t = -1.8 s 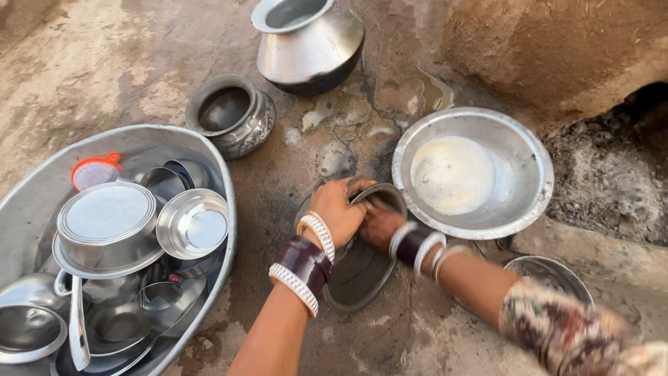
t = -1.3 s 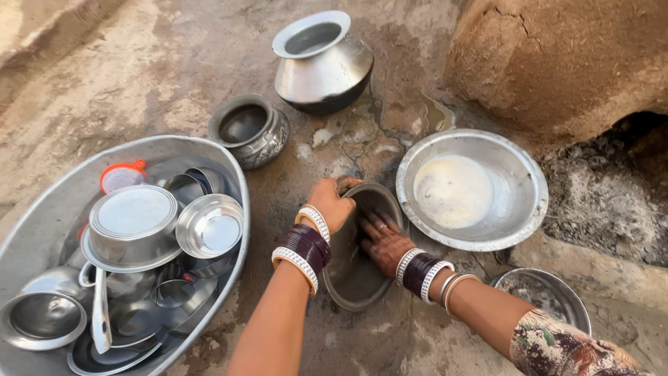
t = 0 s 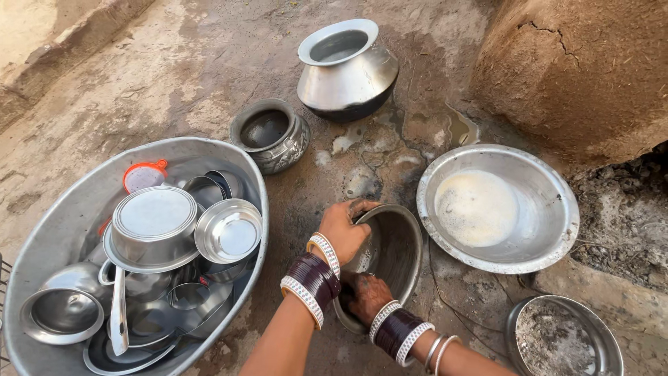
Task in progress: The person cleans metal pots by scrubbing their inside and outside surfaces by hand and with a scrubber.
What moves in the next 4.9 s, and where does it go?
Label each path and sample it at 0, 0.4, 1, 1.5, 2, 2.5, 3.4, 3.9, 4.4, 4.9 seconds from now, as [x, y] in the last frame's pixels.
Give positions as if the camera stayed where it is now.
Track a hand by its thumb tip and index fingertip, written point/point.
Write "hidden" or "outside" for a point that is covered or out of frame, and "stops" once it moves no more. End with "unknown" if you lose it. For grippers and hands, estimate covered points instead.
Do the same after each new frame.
metal pot with blackened base: [376, 264] [376, 265] [377, 265] [377, 266] [373, 264] [377, 266] [376, 265] [377, 268] [371, 255] [354, 237]
dark scrubber: hidden [378, 232] [371, 267] [354, 293] [359, 284] [367, 276] [377, 222] [380, 245] hidden hidden
left hand: [366, 226]/[377, 206] [366, 224]/[379, 202] [374, 228]/[385, 206] [371, 230]/[382, 209] [366, 227]/[376, 206] [377, 230]/[387, 212] [374, 223]/[383, 203] [379, 232]/[388, 212] [349, 215]/[353, 196] [302, 202]/[292, 185]
right hand: [351, 304]/[347, 277] [376, 266]/[372, 258] [362, 296]/[359, 276] [351, 300]/[352, 282] [355, 298]/[359, 277] [368, 304]/[361, 279] [387, 256]/[372, 231] [383, 278]/[373, 261] [350, 328]/[347, 293] [369, 297]/[352, 271]

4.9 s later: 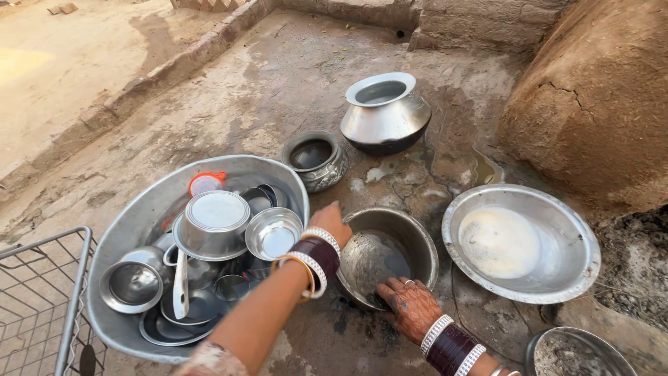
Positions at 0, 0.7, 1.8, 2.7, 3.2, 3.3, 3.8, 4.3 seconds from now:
metal pot with blackened base: [385, 259] [396, 263] [389, 258] [386, 267] [384, 277] [382, 284] [389, 238] [393, 251]
dark scrubber: hidden [388, 306] [378, 296] [376, 282] [376, 313] [376, 321] hidden hidden
small steel bowl: [274, 234] [286, 231] [285, 224] [264, 236] [279, 238] stops
left hand: [341, 223]/[333, 207] [292, 267]/[291, 258] [263, 255]/[265, 253] [260, 250]/[265, 253] [326, 312]/[342, 271] [325, 302]/[340, 260] [369, 265]/[372, 224] [397, 252]/[400, 228]
right hand: [396, 318]/[381, 291] [387, 326]/[381, 296] [366, 308]/[378, 289] [370, 286]/[375, 273] [371, 348]/[368, 309] [386, 357]/[372, 315] [431, 225]/[421, 226] [429, 240]/[416, 240]

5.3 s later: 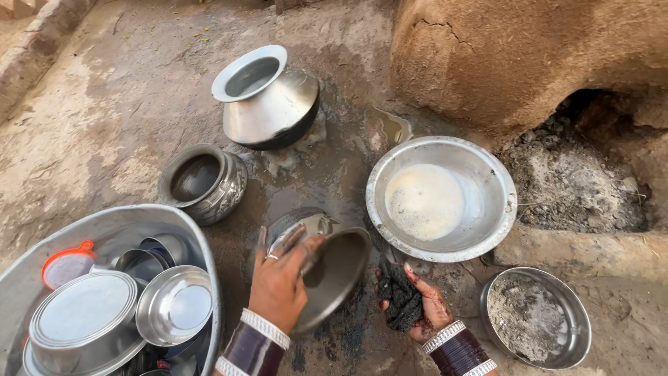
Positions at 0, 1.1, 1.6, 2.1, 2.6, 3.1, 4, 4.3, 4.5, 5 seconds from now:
metal pot with blackened base: [316, 268] [308, 271] [308, 289] [309, 292] [318, 289] [320, 288] [320, 278] [320, 279] [324, 273] [324, 273]
dark scrubber: [399, 295] [412, 303] [403, 303] [442, 301] [522, 311] [520, 305] [310, 316] [321, 294] [330, 277] [324, 284]
left hand: [293, 272]/[318, 233] [262, 270]/[261, 223] [274, 285]/[280, 236] [293, 290]/[301, 242] [303, 286]/[314, 240] [308, 282]/[314, 244] [290, 270]/[298, 229] [288, 266]/[297, 228] [285, 254]/[293, 219] [295, 252]/[310, 217]
right hand: [412, 267]/[391, 260] [414, 278]/[403, 263] [394, 267]/[404, 295] [450, 286]/[448, 271] [519, 322]/[523, 301] [528, 320]/[526, 299] [302, 321]/[296, 309] [305, 314]/[298, 306] [328, 301]/[322, 286] [306, 318]/[299, 300]

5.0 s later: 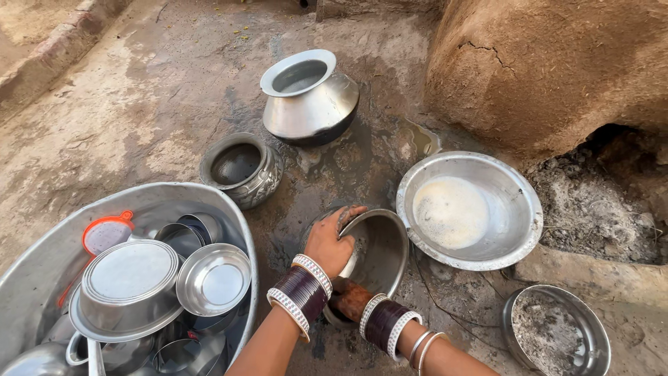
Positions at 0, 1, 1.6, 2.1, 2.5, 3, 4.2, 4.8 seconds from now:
dark scrubber: [354, 276] [341, 289] [351, 282] [361, 278] [364, 275] [352, 282] [370, 275] [371, 271]
right hand: [335, 306]/[327, 288] [330, 305]/[321, 298] [357, 303]/[341, 288] [352, 307]/[338, 289] [355, 302]/[336, 286] [348, 309]/[325, 293] [360, 306]/[337, 289] [358, 305]/[337, 291]

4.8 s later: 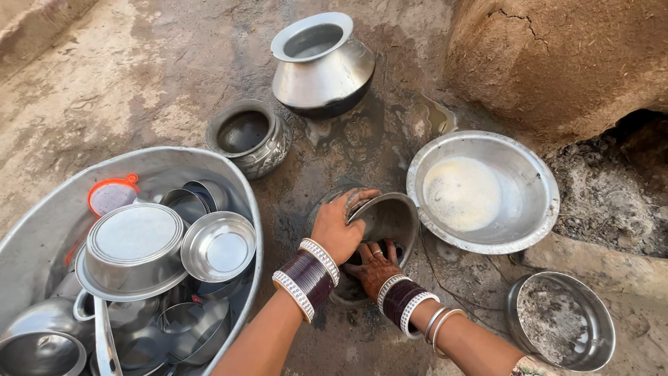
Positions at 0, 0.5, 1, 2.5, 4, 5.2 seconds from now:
metal pot with blackened base: [369, 245] [373, 244] [373, 246] [359, 239] [355, 232] [359, 225]
dark scrubber: [376, 251] [371, 259] hidden [363, 232] hidden [348, 241]
left hand: [358, 222]/[374, 193] [364, 219]/[380, 190] [367, 223]/[381, 197] [333, 216]/[345, 186] [323, 207]/[326, 181] [331, 197]/[334, 171]
right hand: [362, 283]/[341, 268] [361, 285]/[339, 268] [345, 289]/[338, 266] [347, 266]/[342, 231] [320, 255]/[323, 235] [325, 266]/[316, 253]

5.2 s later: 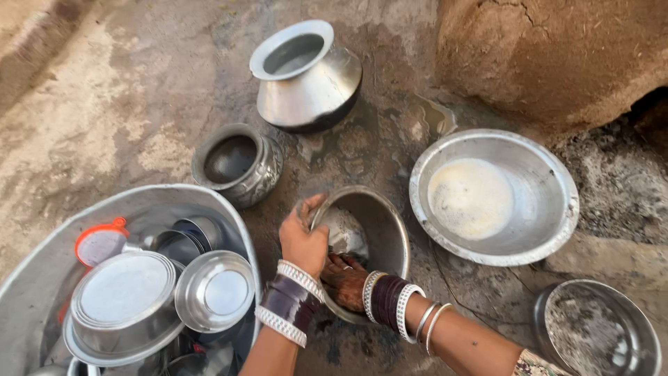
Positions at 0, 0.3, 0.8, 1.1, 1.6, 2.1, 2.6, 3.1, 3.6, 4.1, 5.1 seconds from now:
metal pot with blackened base: [355, 254] [356, 252] [357, 254] [354, 252] [354, 247] [351, 249] [359, 254] [374, 268] [373, 251] [375, 269] [369, 270]
dark scrubber: [350, 261] [356, 255] [356, 244] [333, 255] [341, 251] [350, 260] [358, 250] hidden hidden hidden hidden
left hand: [321, 227]/[321, 196] [315, 227]/[317, 197] [321, 226]/[321, 198] [317, 225]/[319, 197] [313, 220]/[315, 192] [309, 225]/[309, 196] [327, 222]/[334, 194] [355, 242]/[367, 211] [358, 227]/[352, 177] [370, 239]/[383, 212] [365, 230]/[375, 206]
right hand: [327, 292]/[317, 278] [342, 283]/[339, 257] [346, 274]/[340, 249] [331, 295]/[315, 286] [322, 283]/[311, 261] [349, 289]/[337, 270] [367, 290]/[345, 273] [335, 313]/[329, 291] [363, 317]/[350, 277] [349, 323]/[339, 298] [413, 255]/[389, 242]

